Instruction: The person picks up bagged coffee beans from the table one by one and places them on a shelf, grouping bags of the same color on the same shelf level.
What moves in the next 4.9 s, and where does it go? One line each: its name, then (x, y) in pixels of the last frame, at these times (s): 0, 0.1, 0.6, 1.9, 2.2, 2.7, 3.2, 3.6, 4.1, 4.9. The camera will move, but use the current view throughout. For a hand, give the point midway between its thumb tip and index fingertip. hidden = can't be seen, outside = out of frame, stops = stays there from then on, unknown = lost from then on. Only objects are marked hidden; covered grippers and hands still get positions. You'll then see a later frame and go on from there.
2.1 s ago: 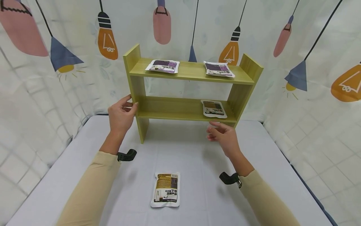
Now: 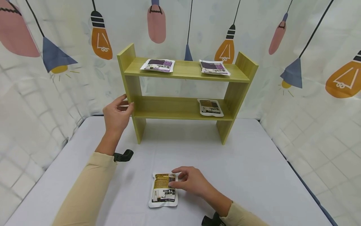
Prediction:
yellow and white coffee bag: (164, 190) (164, 190) (164, 190) (163, 191) (163, 190) (161, 190) (160, 188) (160, 184) (161, 179) (161, 171)
right hand: (164, 182) (163, 182) (159, 186) (154, 189) (153, 189) (151, 189) (151, 185) (151, 182) (152, 177) (154, 169)

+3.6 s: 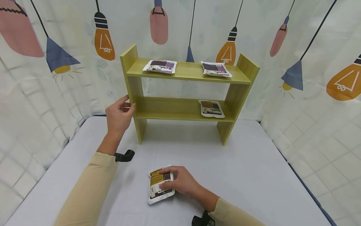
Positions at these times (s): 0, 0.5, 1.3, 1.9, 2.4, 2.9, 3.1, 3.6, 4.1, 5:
yellow and white coffee bag: (161, 185) (162, 180) (162, 171) (161, 164) (161, 159) (161, 155) (161, 153) (160, 150) (158, 147) (161, 137)
right hand: (152, 182) (153, 178) (155, 169) (154, 162) (154, 158) (154, 153) (154, 151) (154, 147) (153, 144) (156, 134)

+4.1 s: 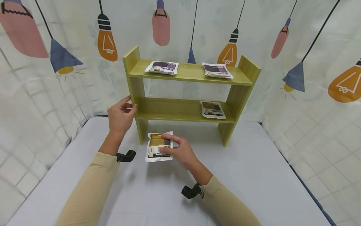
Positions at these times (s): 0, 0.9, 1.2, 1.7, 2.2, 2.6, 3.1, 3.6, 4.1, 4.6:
yellow and white coffee bag: (160, 147) (162, 137) (161, 135) (162, 129) (161, 126) (162, 125) (161, 124) (162, 123) (162, 121) (162, 118)
right hand: (154, 144) (157, 134) (157, 132) (158, 127) (157, 124) (157, 123) (157, 125) (156, 125) (157, 123) (157, 121)

